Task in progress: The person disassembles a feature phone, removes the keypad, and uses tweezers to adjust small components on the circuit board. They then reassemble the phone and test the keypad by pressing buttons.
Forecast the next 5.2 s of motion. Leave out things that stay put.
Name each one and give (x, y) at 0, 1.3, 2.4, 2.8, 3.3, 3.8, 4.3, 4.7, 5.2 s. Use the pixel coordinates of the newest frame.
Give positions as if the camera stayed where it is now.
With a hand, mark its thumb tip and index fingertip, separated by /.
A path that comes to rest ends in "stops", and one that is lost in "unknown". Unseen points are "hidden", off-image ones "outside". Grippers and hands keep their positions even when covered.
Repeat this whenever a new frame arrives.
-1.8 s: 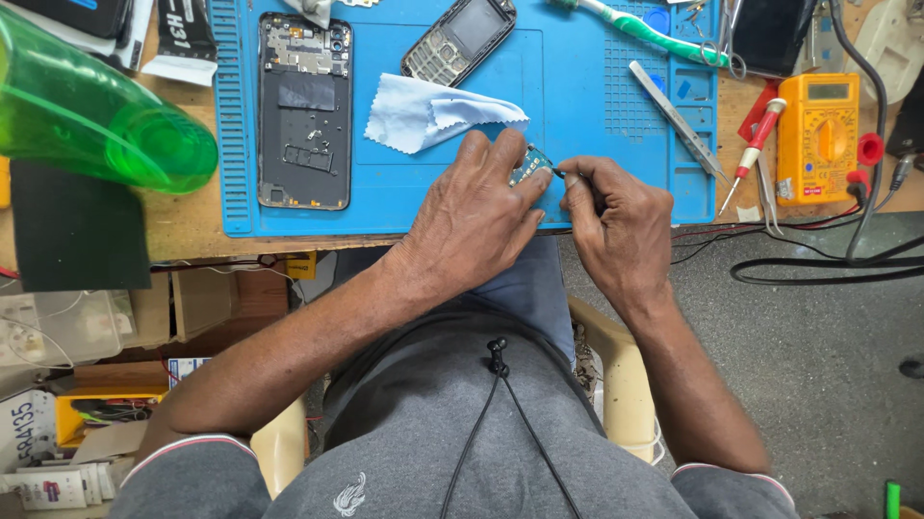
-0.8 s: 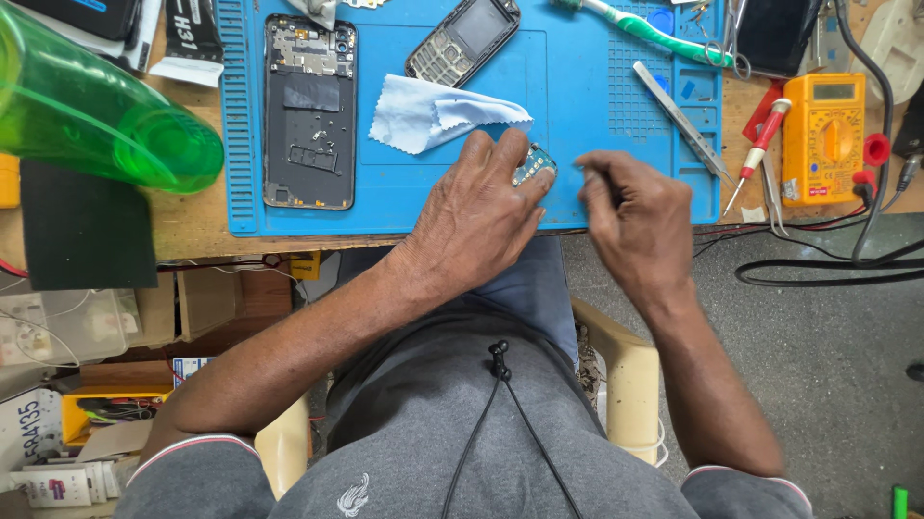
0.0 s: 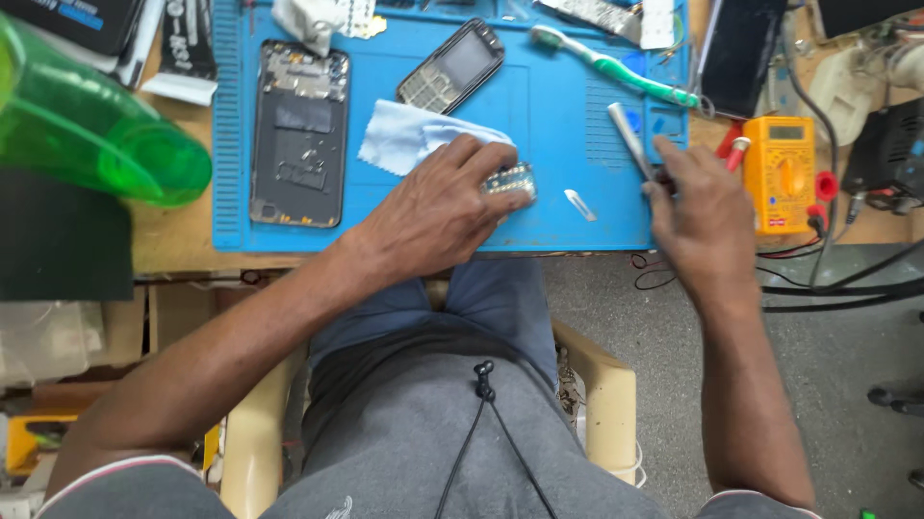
feature phone circuit board with screen: (500, 182) (487, 181) (488, 181) (487, 182) (487, 181) (486, 179) (487, 173) (502, 189) (584, 89)
long metal tweezers: (642, 160) (583, 263) (617, 202) (617, 194) (616, 192) (615, 196) (653, 183) (615, 153) (687, 233)
left hand: (500, 215)/(524, 196) (481, 214)/(516, 191) (481, 217)/(517, 191) (482, 214)/(516, 191) (480, 214)/(515, 190) (478, 210)/(515, 187) (486, 208)/(514, 178) (499, 220)/(537, 157) (546, 153)/(549, 90)
right hand: (651, 188)/(656, 141) (551, 240)/(565, 238) (566, 197)/(580, 190) (560, 188)/(574, 185) (562, 186)/(576, 185) (562, 185)/(577, 184) (597, 174)/(619, 150) (617, 183)/(628, 148) (569, 152)/(581, 122)

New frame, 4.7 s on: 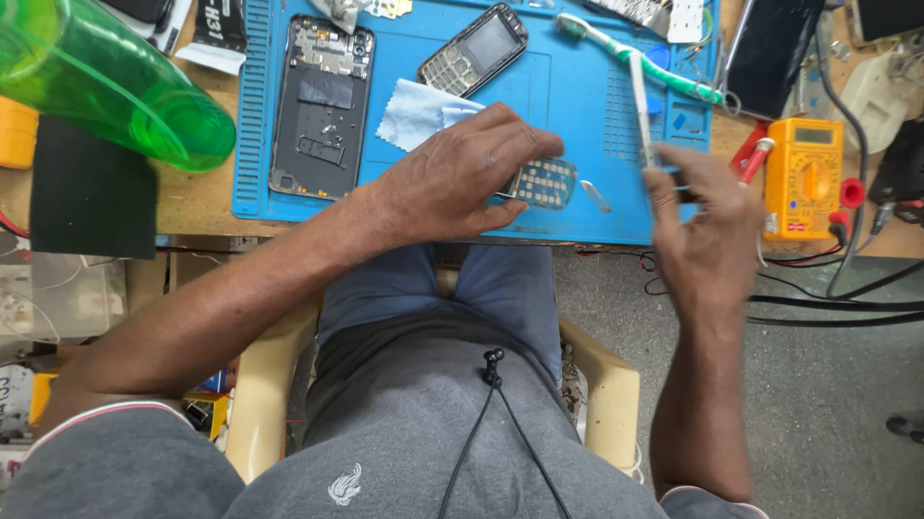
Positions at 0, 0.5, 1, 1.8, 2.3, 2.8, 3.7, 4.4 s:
feature phone circuit board with screen: (523, 179) (610, 81) (596, 88) (582, 95) outside outside outside outside
long metal tweezers: (645, 127) (733, 160) (733, 160) (733, 160) hidden hidden hidden hidden
left hand: (517, 211)/(560, 148) (570, 142)/(575, 80) (566, 136)/(573, 115) (561, 123)/(569, 107) (593, 7)/outside outside outside outside
right hand: (636, 181)/(648, 147) (592, 144)/(604, 116) (577, 131)/(581, 115) (584, 118)/(569, 123) (640, 16)/outside outside outside outside

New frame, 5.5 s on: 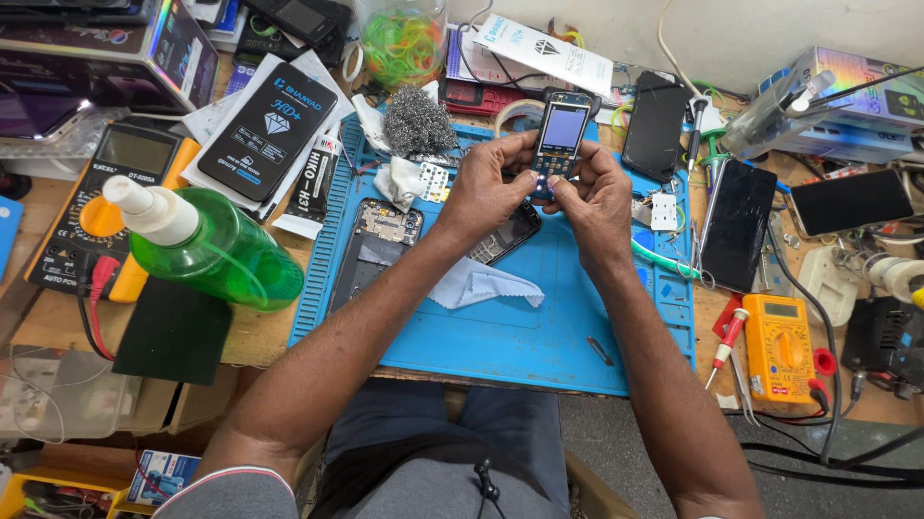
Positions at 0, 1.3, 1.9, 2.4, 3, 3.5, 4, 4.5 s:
left hand: (535, 176)/(554, 133) (530, 184)/(550, 138) (536, 184)/(555, 135) (532, 180)/(549, 130) (527, 190)/(547, 134) (534, 187)/(545, 134) (534, 182)/(550, 127) (524, 190)/(543, 130)

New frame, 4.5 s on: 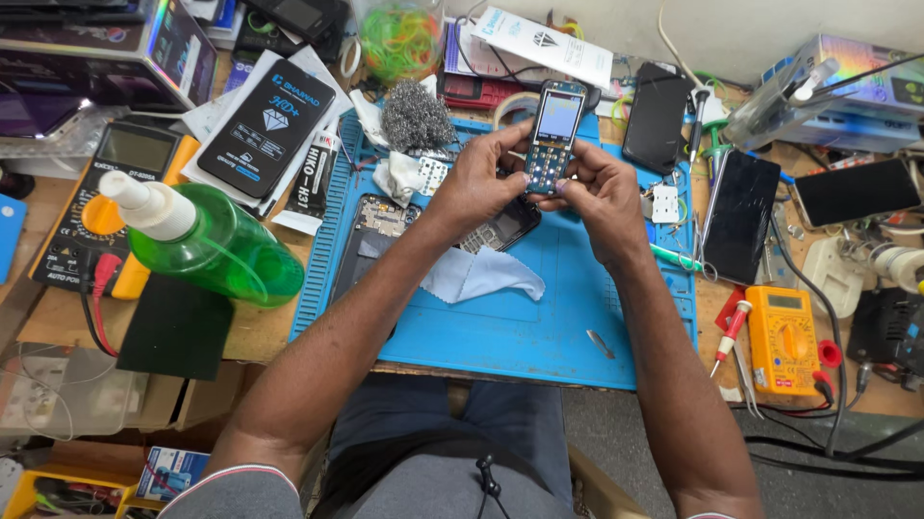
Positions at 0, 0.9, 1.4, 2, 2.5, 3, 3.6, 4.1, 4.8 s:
left hand: (526, 182)/(545, 120) (531, 184)/(543, 116) (534, 178)/(547, 107) (534, 187)/(544, 113) (540, 184)/(551, 108) (534, 179)/(551, 111) (536, 180)/(550, 117) (535, 172)/(551, 116) (530, 164)/(549, 124)
right hand: (559, 184)/(548, 143) (548, 186)/(547, 139) (549, 177)/(553, 132) (563, 189)/(555, 146) (563, 185)/(556, 144) (568, 172)/(558, 143) (567, 175)/(556, 159) (567, 173)/(558, 154) (564, 176)/(557, 152)

